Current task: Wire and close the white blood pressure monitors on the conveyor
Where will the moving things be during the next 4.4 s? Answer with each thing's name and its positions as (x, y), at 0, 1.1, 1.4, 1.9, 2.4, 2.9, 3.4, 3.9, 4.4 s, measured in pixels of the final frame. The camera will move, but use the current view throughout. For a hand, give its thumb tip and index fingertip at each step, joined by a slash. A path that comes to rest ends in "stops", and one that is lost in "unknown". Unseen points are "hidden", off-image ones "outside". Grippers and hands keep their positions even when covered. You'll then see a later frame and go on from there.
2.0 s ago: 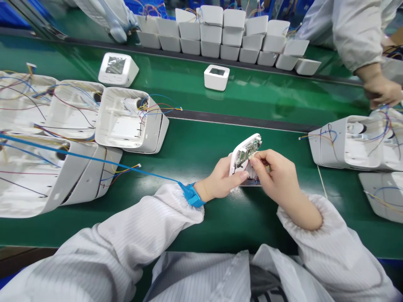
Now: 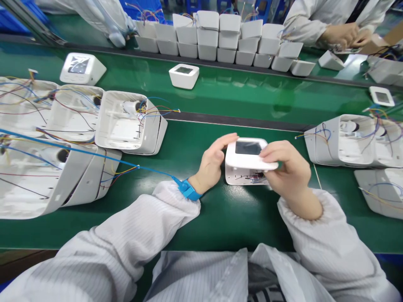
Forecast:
white monitor front panel with screen: (250, 154) (239, 155) (236, 155) (238, 154) (244, 156) (237, 152) (241, 153) (246, 157) (259, 178)
left hand: (222, 155)/(241, 143) (240, 186)/(247, 149) (237, 186)/(245, 149) (239, 181)/(247, 150) (244, 184)/(251, 146) (240, 178)/(247, 151) (244, 180)/(249, 152) (250, 185)/(251, 146) (250, 196)/(266, 161)
right hand: (259, 159)/(260, 161) (249, 170)/(246, 171) (243, 161)/(244, 163) (244, 161)/(240, 161) (247, 161)/(245, 167) (246, 160)/(245, 163) (252, 178)/(247, 178) (249, 170)/(246, 172) (257, 170)/(250, 169)

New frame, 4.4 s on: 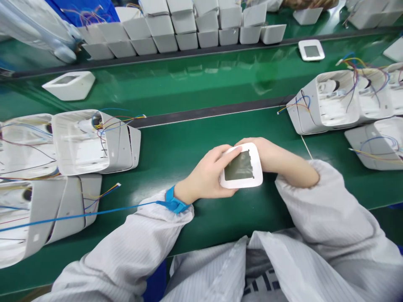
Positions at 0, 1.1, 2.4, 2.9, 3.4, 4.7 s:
white monitor front panel with screen: (241, 166) (235, 155) (234, 165) (227, 158) (217, 135) (232, 120)
white monitor base housing with wires: (243, 179) (237, 165) (232, 151) (226, 143) (221, 142) (230, 109)
left hand: (237, 186)/(244, 147) (239, 174)/(233, 141) (228, 160)/(231, 150) (216, 145)/(219, 143) (188, 133)/(200, 130) (224, 152)/(205, 123)
right hand: (241, 157)/(235, 159) (228, 137)/(229, 131) (231, 140)/(234, 143) (228, 138)/(230, 137) (223, 149)/(221, 140) (243, 123)/(244, 123)

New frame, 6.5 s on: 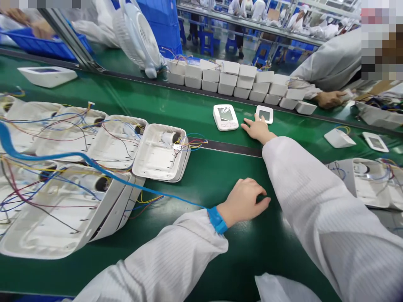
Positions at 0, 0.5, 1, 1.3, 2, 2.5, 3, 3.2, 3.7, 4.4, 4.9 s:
white monitor front panel with screen: (264, 114) (265, 124) (331, 180) (347, 187) (343, 187) (352, 187) (335, 180) outside (353, 213) (344, 207) (342, 207)
white monitor base housing with wires: (339, 138) (339, 138) (339, 138) (339, 138) (325, 133) (321, 128) (275, 183) (284, 204) (295, 211) stops
left hand: (269, 201)/(266, 198) (267, 191)/(267, 193) (249, 166)/(254, 162) (256, 171)/(255, 162) (262, 175)/(257, 166) (264, 176)/(258, 165) (239, 161)/(240, 150) (256, 176)/(254, 161) (265, 197)/(268, 181) (261, 201)/(264, 186) (269, 208)/(274, 192)
right hand: (243, 124)/(247, 119) (276, 122)/(279, 117) (250, 184)/(245, 175) (261, 170)/(256, 171) (305, 139)/(323, 132) (304, 133)/(308, 132) (287, 178)/(291, 183) (287, 191)/(298, 196) (298, 195)/(289, 199) (281, 192)/(278, 190) (282, 190)/(282, 194)

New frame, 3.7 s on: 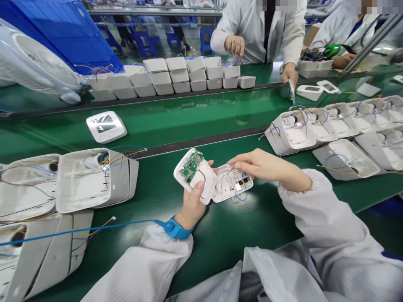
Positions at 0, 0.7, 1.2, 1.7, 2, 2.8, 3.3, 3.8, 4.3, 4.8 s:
white monitor front panel with screen: (196, 174) (198, 176) (198, 177) (201, 178) (201, 178) (202, 177) (211, 177) (210, 176) (213, 178) (216, 173)
left hand: (201, 181)/(210, 164) (200, 186)/(208, 170) (203, 190)/(215, 172) (205, 190)/(216, 175) (207, 188)/(219, 178) (206, 187)/(216, 173) (219, 193)/(220, 168) (218, 192)/(221, 171) (218, 194)/(223, 172) unknown
right hand: (232, 167)/(234, 172) (219, 170)/(217, 170) (223, 167)/(224, 171) (225, 166)/(223, 169) (228, 166)/(230, 172) (223, 170)/(227, 174) (219, 178)/(223, 184) (219, 173)/(225, 174) (219, 177)/(218, 159) (223, 172)/(225, 158)

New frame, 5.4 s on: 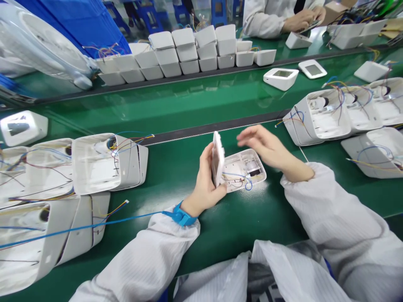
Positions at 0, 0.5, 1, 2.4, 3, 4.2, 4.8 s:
white monitor front panel with screen: (218, 159) (217, 162) (214, 165) (219, 164) (223, 164) stops
left hand: (232, 183)/(216, 146) (228, 192)/(223, 153) (224, 194)/(221, 155) (228, 192)/(225, 153) (229, 194)/(226, 153) (234, 190)/(225, 150) (235, 192)/(226, 151)
right hand: (244, 148)/(241, 139) (237, 168)/(237, 171) (227, 167)/(226, 166) (228, 168)/(230, 170) (242, 195)/(240, 198) (240, 193)/(231, 181) (239, 174)/(236, 178)

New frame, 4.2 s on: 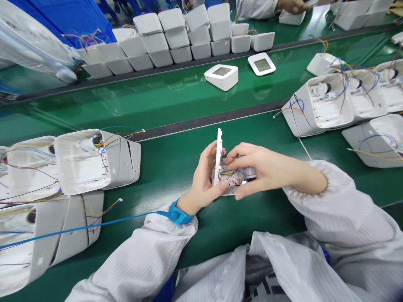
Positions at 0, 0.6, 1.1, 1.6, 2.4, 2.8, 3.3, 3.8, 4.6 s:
white monitor front panel with screen: (218, 157) (219, 157) (237, 167) (241, 175) (229, 174) (231, 176) (228, 174) (222, 161) (211, 164)
white monitor base housing with wires: (239, 178) (239, 178) (239, 178) (239, 178) (224, 157) (226, 160) (219, 162) (215, 148) (204, 157)
left hand: (228, 186)/(219, 144) (230, 187)/(220, 145) (239, 191)/(235, 151) (239, 206)/(243, 161) (219, 164)/(222, 160) (221, 169)/(225, 161) (220, 169)/(223, 159) (207, 155)/(211, 150) (222, 163)/(201, 147)
right hand: (235, 188)/(226, 176) (235, 168)/(232, 173) (235, 164)/(235, 164) (236, 144)/(230, 143) (226, 152)/(222, 139) (228, 148)/(229, 150) (229, 146)/(227, 145) (231, 141)/(224, 133) (221, 160)/(215, 147)

